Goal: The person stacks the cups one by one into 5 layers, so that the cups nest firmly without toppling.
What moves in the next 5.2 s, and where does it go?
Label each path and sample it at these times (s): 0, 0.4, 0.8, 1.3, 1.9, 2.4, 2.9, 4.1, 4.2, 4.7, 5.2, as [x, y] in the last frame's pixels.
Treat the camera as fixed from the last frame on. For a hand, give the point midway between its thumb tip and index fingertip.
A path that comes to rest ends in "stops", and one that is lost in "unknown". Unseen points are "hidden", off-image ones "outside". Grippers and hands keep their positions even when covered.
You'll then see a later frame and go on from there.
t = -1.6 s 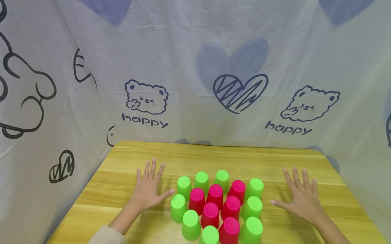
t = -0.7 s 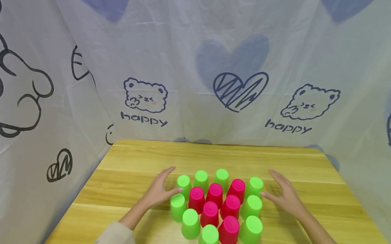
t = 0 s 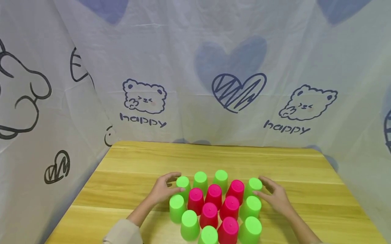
green plastic cup: [183, 186] [183, 186] [183, 186] [182, 184] [182, 178] [184, 173] [188, 168] [199, 164] stops
left hand: [183, 178] [184, 179] [184, 179] [182, 176] [181, 169] [183, 163] [187, 159] [199, 157] [199, 157] [199, 158] [195, 157]

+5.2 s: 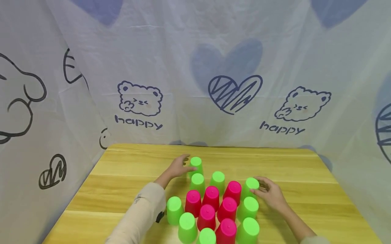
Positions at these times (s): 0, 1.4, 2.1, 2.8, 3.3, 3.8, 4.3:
green plastic cup: [250, 188] [244, 169] [231, 162] [218, 162] [213, 166] stops
left hand: [192, 159] [173, 172] [173, 185] [170, 194] [171, 199] [173, 200] [174, 202]
right hand: [248, 180] [242, 160] [230, 154] [218, 154] [212, 158] stops

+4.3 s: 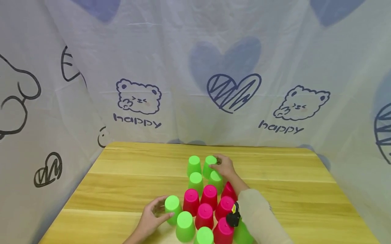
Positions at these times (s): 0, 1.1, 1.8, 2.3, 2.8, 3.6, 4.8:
green plastic cup: [173, 209] [170, 203] [172, 192] [174, 184] [175, 177] [185, 171] [205, 156]
green plastic cup: [216, 181] [216, 181] [216, 181] [216, 180] [217, 180] [224, 174] [244, 176]
left hand: [172, 201] [168, 195] [170, 183] [171, 175] [173, 169] [182, 163] [202, 148]
right hand: [209, 159] [216, 165] [215, 172] [215, 172] [217, 171] [224, 165] [244, 167]

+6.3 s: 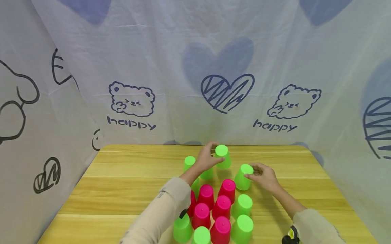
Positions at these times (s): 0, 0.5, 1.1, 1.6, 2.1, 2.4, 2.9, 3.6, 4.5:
green plastic cup: [222, 157] [224, 166] stops
green plastic cup: [244, 177] [242, 174] [237, 171] [237, 171] stops
left hand: [220, 150] [222, 158] [221, 161] [221, 163] [220, 162] [220, 158] [220, 153] [207, 151] [194, 158]
right hand: [243, 167] [241, 165] [236, 163] [236, 162] [235, 163] [235, 161] [236, 159] [239, 157] [230, 162]

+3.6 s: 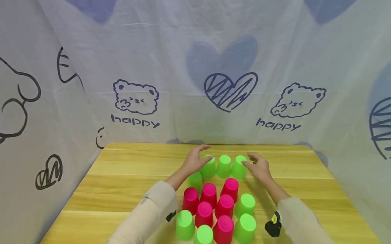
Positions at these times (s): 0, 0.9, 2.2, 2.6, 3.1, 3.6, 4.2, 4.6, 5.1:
left hand: [210, 150] [197, 156] [186, 191] [183, 200] [185, 207] [187, 213] [187, 214] [188, 214] [185, 210]
right hand: [242, 155] [233, 161] [205, 165] [202, 166] [198, 171] [195, 173] [193, 175] [194, 174] [197, 168]

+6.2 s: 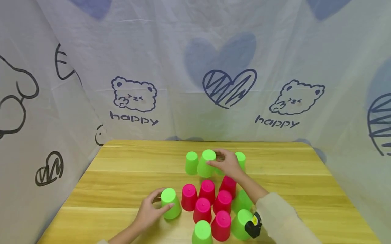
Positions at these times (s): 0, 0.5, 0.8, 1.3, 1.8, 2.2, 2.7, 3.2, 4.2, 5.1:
green plastic cup: [206, 163] [216, 160] [220, 160] [233, 159] [245, 160] [252, 162] [256, 163] [254, 164] stops
green plastic cup: [170, 203] [168, 194] [167, 186] [171, 176] [176, 172] [180, 166] [187, 160] [190, 155] [197, 149] [200, 147]
left hand: [172, 193] [169, 184] [168, 176] [171, 167] [177, 163] [181, 158] [187, 152] [190, 147] [196, 141] [200, 139]
right hand: [207, 155] [216, 152] [221, 153] [233, 151] [245, 152] [251, 154] [255, 154] [253, 156] [252, 156] [255, 167]

